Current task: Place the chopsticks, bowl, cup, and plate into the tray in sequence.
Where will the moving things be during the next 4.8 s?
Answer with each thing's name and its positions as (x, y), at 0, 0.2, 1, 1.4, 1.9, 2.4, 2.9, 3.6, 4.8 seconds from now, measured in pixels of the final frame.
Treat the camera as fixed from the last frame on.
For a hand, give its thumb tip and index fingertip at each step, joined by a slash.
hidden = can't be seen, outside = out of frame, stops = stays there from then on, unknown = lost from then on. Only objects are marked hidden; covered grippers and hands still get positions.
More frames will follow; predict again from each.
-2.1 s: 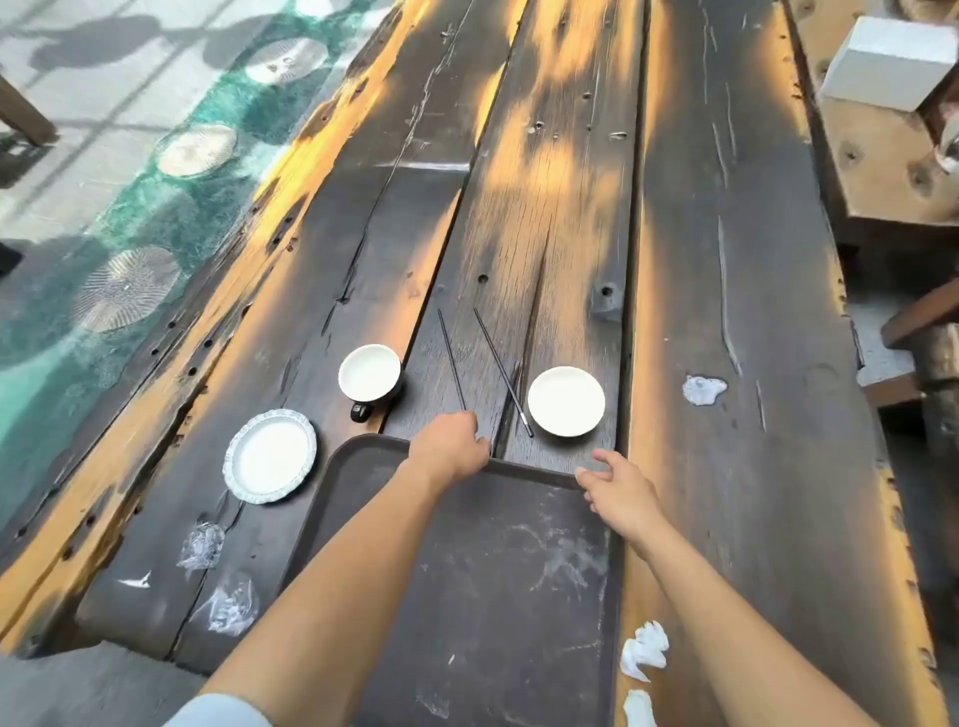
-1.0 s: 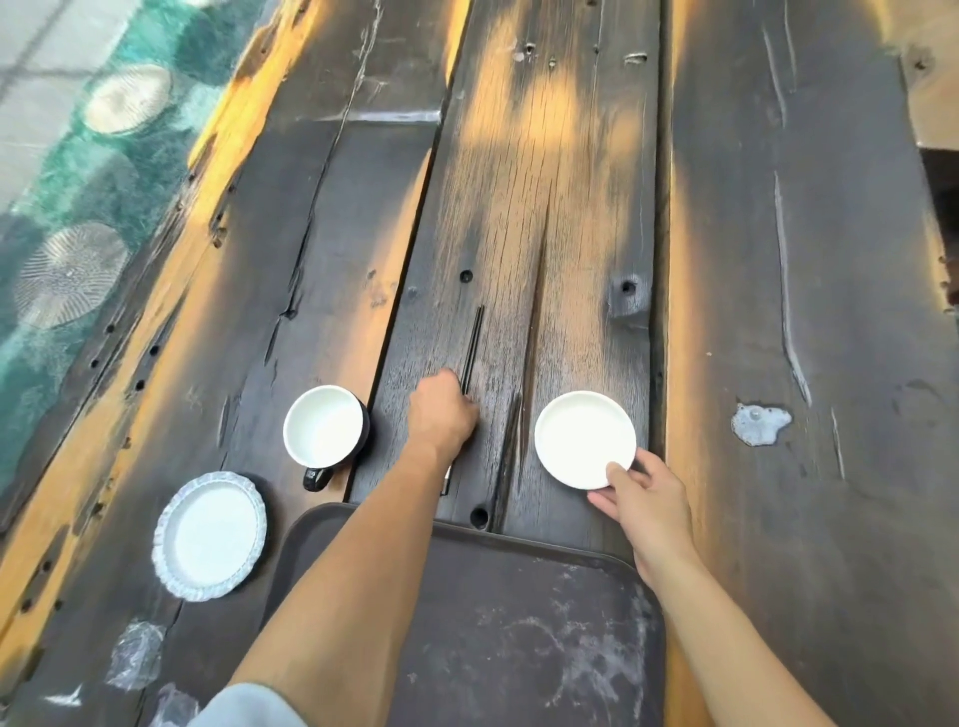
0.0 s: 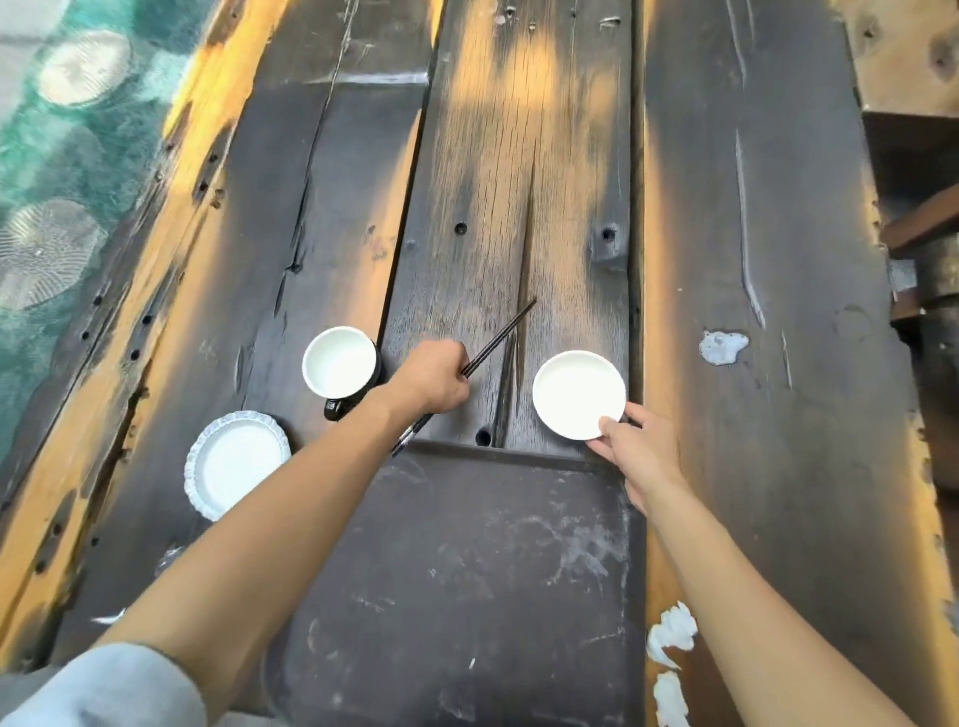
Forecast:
pair of black chopsticks: (466, 372) (468, 435) (469, 473) (472, 462) (469, 461) (468, 462) (467, 467) (449, 473) (449, 473)
white bowl: (578, 394) (585, 434) (585, 516) (582, 514) (586, 503) stops
left hand: (452, 378)/(454, 376) (450, 444)/(451, 435) (444, 492)/(462, 473) (441, 467)/(463, 457) (440, 462)/(457, 455) (448, 459)/(455, 457) (466, 463)/(458, 454) (228, 517)/(228, 500) (188, 491)/(196, 485)
right hand: (603, 426)/(609, 403) (609, 470)/(620, 442) (608, 556)/(615, 524) (606, 551)/(616, 521) (606, 538)/(616, 510) (610, 533)/(620, 509) (624, 524)/(655, 495) (403, 453)/(408, 436) (320, 400)/(321, 403)

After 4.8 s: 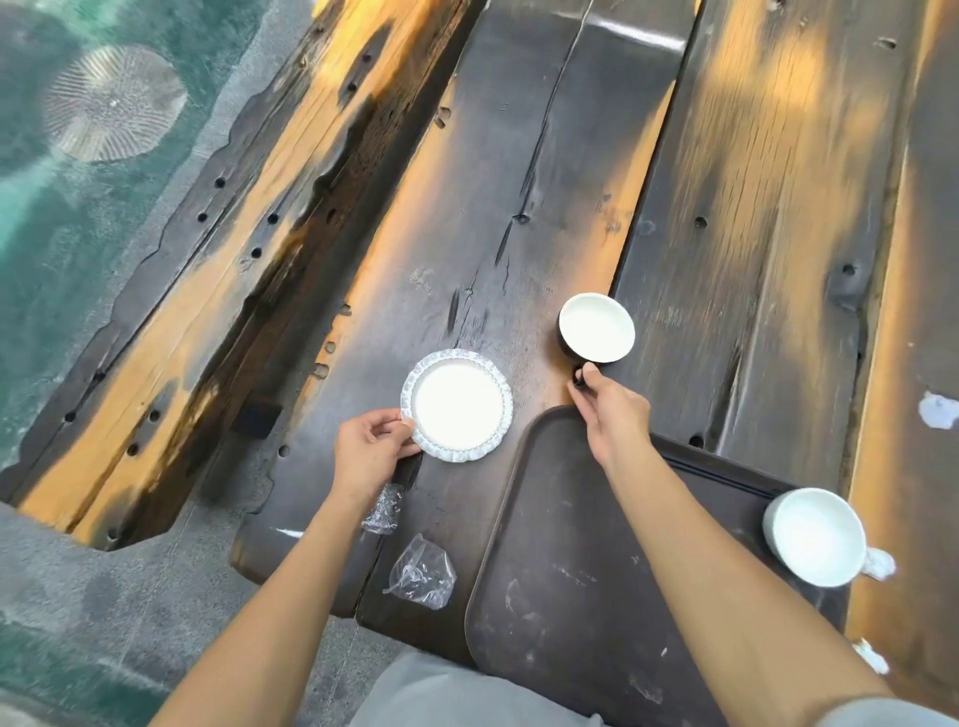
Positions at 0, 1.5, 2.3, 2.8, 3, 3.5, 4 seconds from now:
black cup with white inside: (596, 331) (626, 504) (583, 497) stops
small plate with patterned rim: (457, 405) (557, 499) (570, 493) stops
left hand: (407, 428)/(407, 422) (540, 546)/(537, 545) (531, 545)/(532, 533) (531, 553)/(533, 535) (537, 552)/(533, 535) (587, 610)/(587, 594) (721, 640)/(704, 569)
right hand: (577, 373)/(579, 376) (615, 558)/(603, 555) (560, 549)/(560, 546) (574, 544)/(570, 554) (574, 545)/(569, 564) (681, 614)/(675, 602) outside/(877, 707)

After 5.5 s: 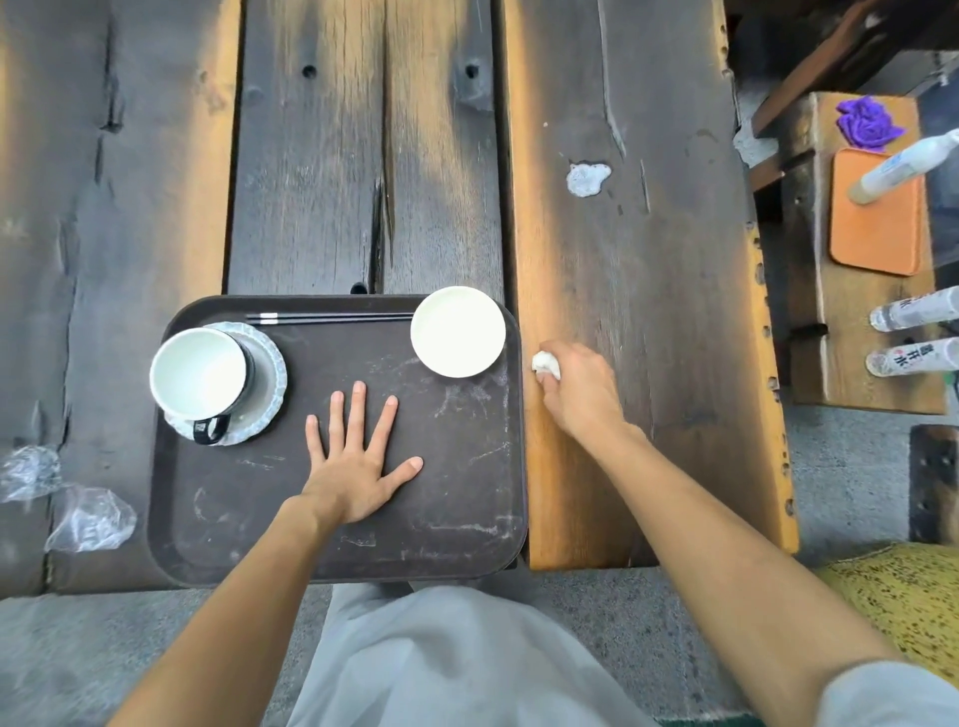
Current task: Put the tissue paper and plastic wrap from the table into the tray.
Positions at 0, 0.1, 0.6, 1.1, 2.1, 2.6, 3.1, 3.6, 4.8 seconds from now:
crumpled white tissue: (545, 364) (538, 372) (458, 428) (459, 426) (450, 424) stops
crumpled clear plastic wrap: (30, 472) (30, 472) (30, 472) (30, 472) (30, 472) (30, 472) (30, 472) (39, 470) (191, 505)
crumpled clear plastic wrap: (91, 519) (91, 519) (91, 519) (91, 519) (91, 519) (91, 519) (91, 519) (79, 528) (194, 504)
left hand: (419, 459)/(390, 400) (419, 457)/(390, 399) (418, 458)/(390, 398) (418, 458)/(389, 398) (410, 460)/(389, 396) (333, 483)/(334, 450) outside (19, 483)/(10, 488) (158, 516)/(150, 490)
right hand: (549, 372)/(543, 351) (539, 383)/(536, 354) (465, 451)/(455, 410) (465, 453)/(465, 393) (479, 447)/(501, 401) (408, 463)/(416, 436) (103, 520)/(114, 496) (88, 513)/(112, 493) (199, 512)/(221, 494)

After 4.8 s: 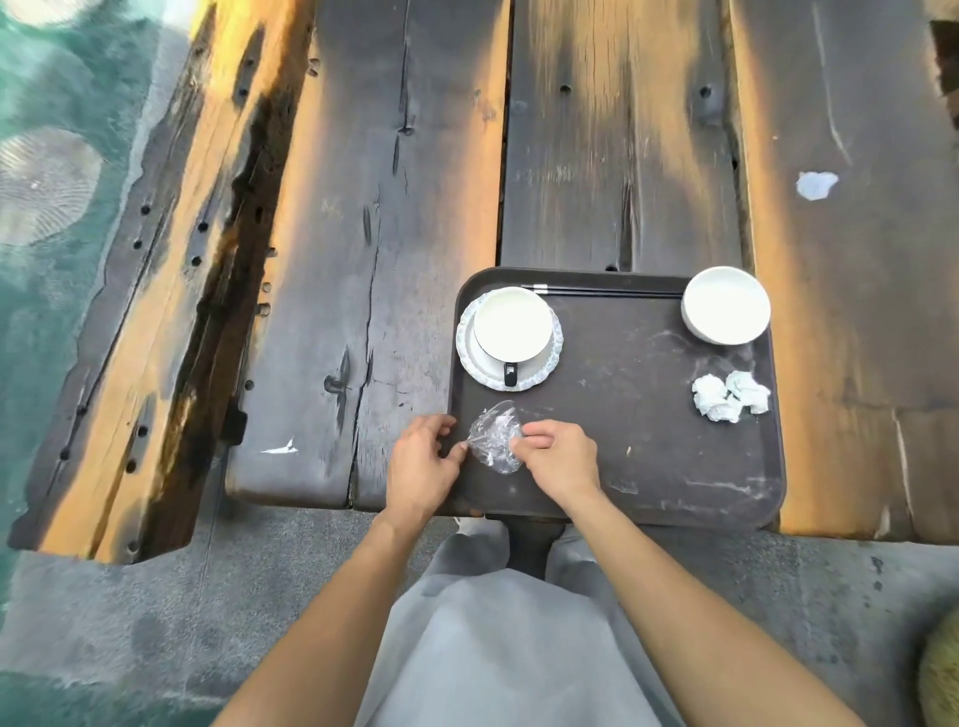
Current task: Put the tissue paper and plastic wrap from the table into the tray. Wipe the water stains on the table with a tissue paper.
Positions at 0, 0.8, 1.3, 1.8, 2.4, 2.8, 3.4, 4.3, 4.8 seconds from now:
crumpled white tissue: (749, 391) (749, 391) (745, 386) (853, 288) (868, 186) (844, 167) (843, 161) (806, 183) (856, 157)
left hand: (466, 444)/(453, 423) (465, 391)/(464, 373) (644, 404)/(638, 370) (727, 224)/(717, 200) (762, 191)/(752, 154) (758, 193)/(746, 154) (761, 191)/(747, 152) (759, 192)/(743, 155) (757, 194)/(741, 158)
right hand: (513, 440)/(519, 430) (637, 425)/(638, 412) (763, 410)/(748, 388) (872, 295)/(856, 274) (871, 194)/(869, 185) (854, 175)/(844, 172) (853, 168)/(843, 162) (819, 189)/(806, 183) (872, 148)/(858, 150)

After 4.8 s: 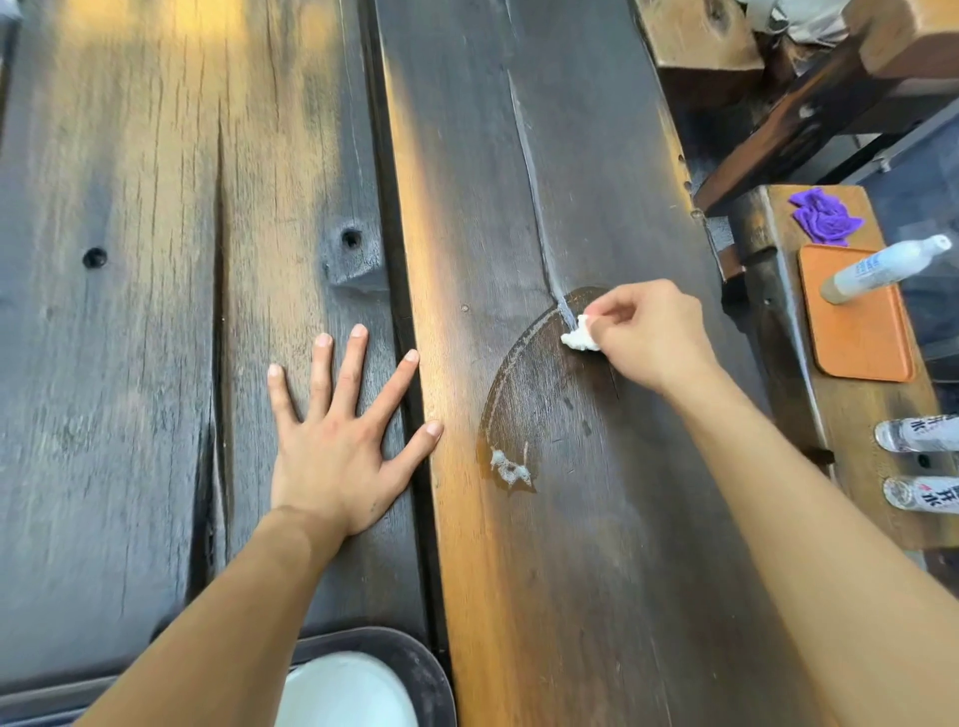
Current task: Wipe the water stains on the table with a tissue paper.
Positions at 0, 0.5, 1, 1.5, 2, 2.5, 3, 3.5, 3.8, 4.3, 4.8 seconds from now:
crumpled white tissue: (581, 334) (538, 391) (549, 320) (572, 309) (631, 329) (595, 414) (520, 633) outside outside outside outside
left hand: (432, 424)/(409, 353) (432, 424)/(407, 352) (431, 425)/(406, 354) (432, 425)/(406, 353) (432, 424)/(406, 352) (431, 423)/(405, 353) (426, 426)/(410, 359) (179, 720)/(193, 638) outside outside outside
right hand: (597, 324)/(582, 324) (555, 398)/(537, 379) (568, 323)/(546, 310) (595, 309)/(571, 295) (642, 333)/(628, 315) (606, 425)/(592, 411) (543, 639)/(515, 627) outside outside outside outside

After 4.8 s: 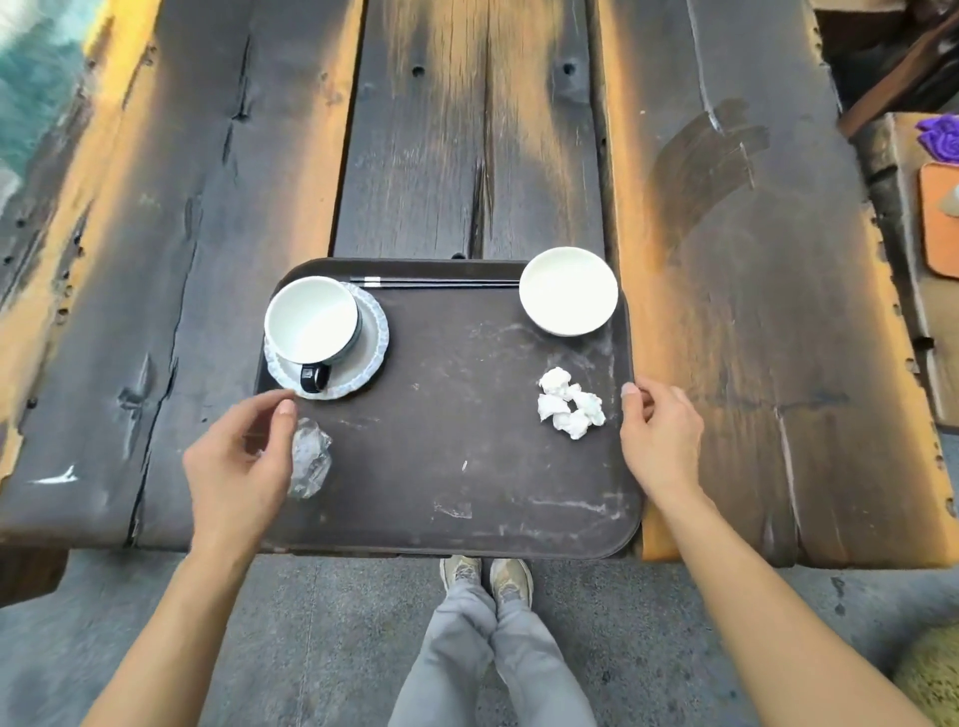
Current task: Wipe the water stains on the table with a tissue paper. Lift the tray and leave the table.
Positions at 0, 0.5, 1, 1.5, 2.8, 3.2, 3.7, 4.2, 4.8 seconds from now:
pair of black chopsticks: (435, 282) (439, 282) (437, 283) (416, 283) outside outside hidden outside outside
white bowl: (568, 291) (574, 291) (576, 291) (563, 284) outside outside outside outside outside
black cup with white inside: (313, 324) (314, 322) (316, 322) (304, 328) outside outside outside outside outside
small plate with patterned rim: (328, 342) (330, 341) (333, 342) (323, 350) outside outside outside outside outside
crumpled white tissue: (556, 384) (559, 382) (560, 384) (550, 380) (159, 677) outside outside outside outside
crumpled white tissue: (554, 408) (562, 411) (563, 412) (555, 407) (236, 665) outside outside outside outside
crumpled white tissue: (584, 412) (591, 410) (592, 413) (586, 409) (248, 624) outside outside outside outside
crumpled clear plastic wrap: (304, 462) (299, 462) (302, 462) (282, 479) outside outside outside outside outside
crumpled clear plastic wrap: (309, 456) (303, 457) (308, 458) (289, 474) outside outside outside outside outside
dark brown tray: (447, 405) (448, 411) (455, 411) (450, 411) (232, 724) outside outside outside outside
left hand: (287, 406)/(295, 394) (261, 398)/(263, 394) (261, 379)/(256, 415) (236, 395)/(241, 423) outside outside unknown
right hand: (634, 386)/(634, 377) (630, 377)/(630, 374) (629, 374)/(632, 393) (620, 368)/(614, 392) (191, 525)/(251, 501) outside outside outside outside

